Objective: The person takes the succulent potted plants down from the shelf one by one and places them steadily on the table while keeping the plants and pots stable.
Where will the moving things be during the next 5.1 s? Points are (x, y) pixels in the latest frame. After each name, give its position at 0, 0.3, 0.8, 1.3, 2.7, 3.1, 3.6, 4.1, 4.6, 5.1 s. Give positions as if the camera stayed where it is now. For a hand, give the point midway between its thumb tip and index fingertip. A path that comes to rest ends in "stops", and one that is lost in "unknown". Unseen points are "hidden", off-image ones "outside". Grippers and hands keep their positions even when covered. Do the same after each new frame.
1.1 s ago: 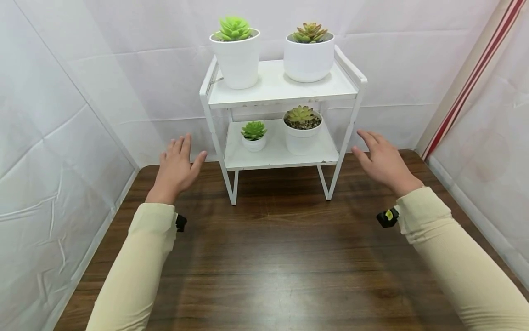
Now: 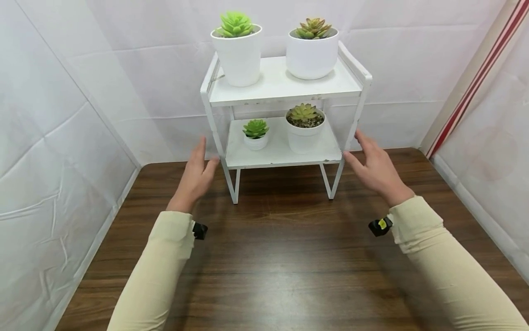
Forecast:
left hand: (216, 146) (222, 149) (225, 150) (229, 151) (239, 158) stops
right hand: (349, 141) (343, 143) (337, 147) (333, 153) (333, 155) (333, 155) (334, 155) (336, 156) (340, 158) (341, 163)

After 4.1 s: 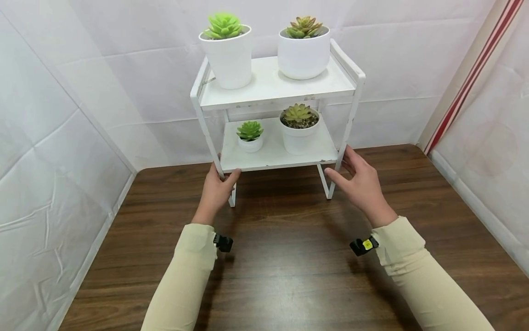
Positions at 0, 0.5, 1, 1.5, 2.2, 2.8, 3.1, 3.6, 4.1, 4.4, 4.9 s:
right hand: (332, 156) (336, 158) (337, 163) (331, 163) (322, 157) (317, 148) unknown

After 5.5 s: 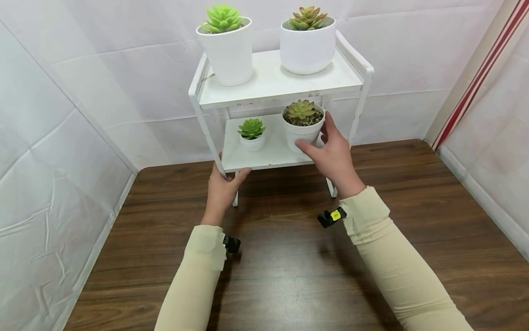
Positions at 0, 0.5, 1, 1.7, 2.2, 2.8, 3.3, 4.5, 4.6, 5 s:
pale yellow-green succulent in white pot with pebbles: (303, 126) (304, 126) (303, 126) (304, 128) (305, 130) (303, 135) (304, 139) (306, 144) (307, 145) (311, 147)
right hand: (311, 125) (310, 122) (308, 122) (311, 124) (312, 127) (309, 131) (310, 134) (311, 139) (312, 139) (317, 142)

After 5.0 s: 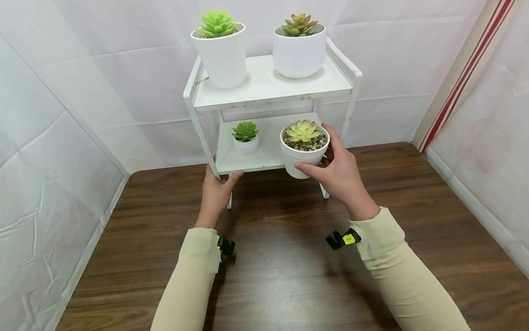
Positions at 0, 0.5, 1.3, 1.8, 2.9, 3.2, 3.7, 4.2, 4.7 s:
pale yellow-green succulent in white pot with pebbles: (303, 149) (308, 151) (316, 155) (320, 157) (327, 160) (331, 160) (335, 162) (342, 164) (348, 164)
right hand: (309, 144) (314, 146) (321, 151) (326, 152) (332, 156) (334, 156) (339, 158) (346, 159) (351, 160)

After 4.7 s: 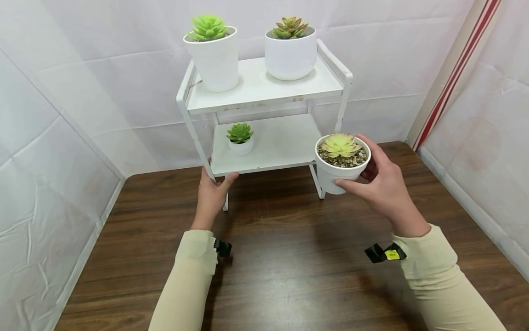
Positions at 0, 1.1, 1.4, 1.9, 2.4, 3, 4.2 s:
pale yellow-green succulent in white pot with pebbles: (341, 164) (351, 163) (354, 163) (356, 163) (360, 163) (360, 164) (357, 168)
right hand: (344, 159) (355, 159) (357, 159) (360, 159) (364, 159) (366, 159) (362, 167)

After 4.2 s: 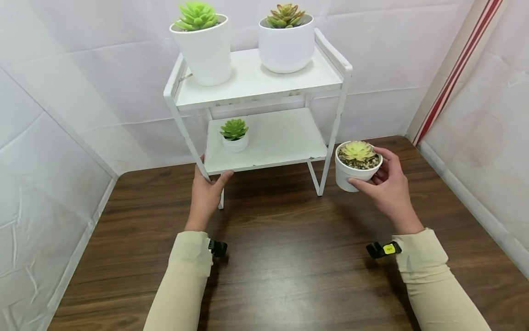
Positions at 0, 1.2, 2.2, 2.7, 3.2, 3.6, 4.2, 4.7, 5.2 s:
pale yellow-green succulent in white pot with pebbles: (356, 165) (352, 167) (347, 172) (346, 173) stops
right hand: (361, 164) (356, 169) (350, 171) (348, 174) (346, 175) (347, 176) (347, 176) (348, 176) (351, 172)

